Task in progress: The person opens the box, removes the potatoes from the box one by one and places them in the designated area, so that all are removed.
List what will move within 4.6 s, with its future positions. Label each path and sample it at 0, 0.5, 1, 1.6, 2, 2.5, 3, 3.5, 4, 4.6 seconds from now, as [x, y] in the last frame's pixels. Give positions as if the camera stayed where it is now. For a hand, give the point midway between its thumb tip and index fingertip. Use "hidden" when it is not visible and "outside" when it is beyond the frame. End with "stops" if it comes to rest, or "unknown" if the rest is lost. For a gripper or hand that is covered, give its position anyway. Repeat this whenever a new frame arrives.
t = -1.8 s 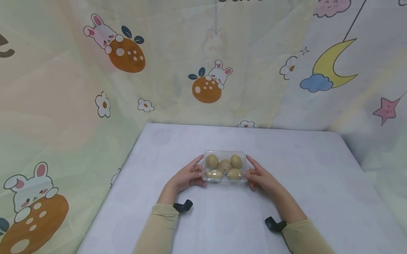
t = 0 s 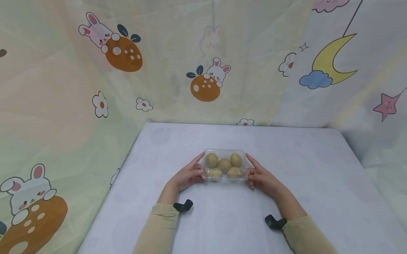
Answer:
clear plastic clamshell box: [225, 166] [224, 166] [224, 166] [224, 165] [224, 165] [224, 165] [224, 164] [224, 163] [224, 160] [224, 157]
right hand: [249, 166] [248, 166] [248, 166] [249, 165] [248, 165] [246, 166] [247, 160] [246, 151] [246, 145] [245, 138]

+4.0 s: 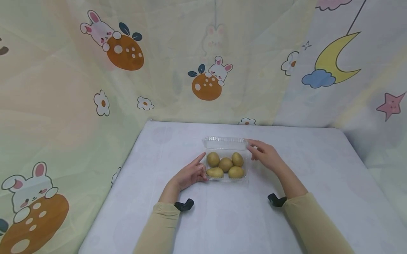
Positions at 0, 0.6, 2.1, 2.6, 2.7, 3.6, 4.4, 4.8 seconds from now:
right hand: [248, 145] [247, 137] [249, 132] [248, 134] [248, 135] [247, 140] [248, 136] [242, 147]

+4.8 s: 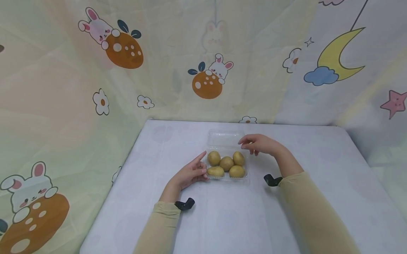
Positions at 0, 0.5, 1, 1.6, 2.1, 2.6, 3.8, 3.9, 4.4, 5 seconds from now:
yellow potato: [238, 159] [238, 159] [237, 159] [238, 160] [238, 160] [238, 160] [254, 151] [257, 152] [261, 158] [262, 159]
right hand: [243, 146] [241, 153] [239, 158] [239, 161] [239, 161] [239, 160] [256, 151] [258, 151] [264, 157] [264, 159]

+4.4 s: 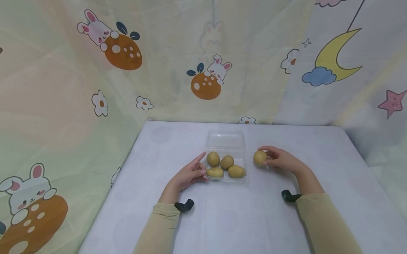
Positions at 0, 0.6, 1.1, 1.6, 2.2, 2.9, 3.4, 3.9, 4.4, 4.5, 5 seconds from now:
right hand: [263, 157] [263, 159] [264, 158] [265, 157] [266, 157] [267, 157] [267, 157] [267, 151] [255, 148] [254, 147] [245, 151]

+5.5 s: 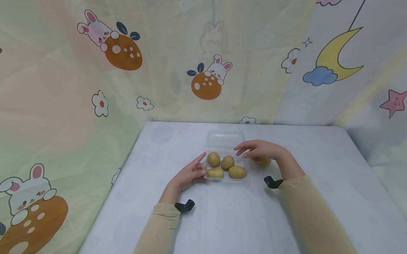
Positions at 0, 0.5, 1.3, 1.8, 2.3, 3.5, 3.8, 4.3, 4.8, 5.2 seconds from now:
brownish-yellow potato: [228, 162] [228, 162] [228, 162] [226, 164] [226, 165] [226, 165] [226, 164] [227, 162] [232, 155] [238, 153]
right hand: [241, 154] [235, 157] [230, 160] [228, 162] [227, 163] [226, 164] [226, 164] [227, 162] [232, 156] [239, 153]

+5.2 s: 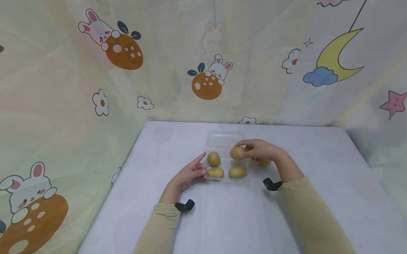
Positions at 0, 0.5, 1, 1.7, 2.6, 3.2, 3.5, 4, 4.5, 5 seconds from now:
brownish-yellow potato: [238, 153] [246, 151] [258, 151] [277, 152] [278, 159] stops
right hand: [239, 153] [248, 151] [260, 151] [280, 152] [281, 157] [281, 159] [281, 159] [282, 159] [284, 158] [284, 152]

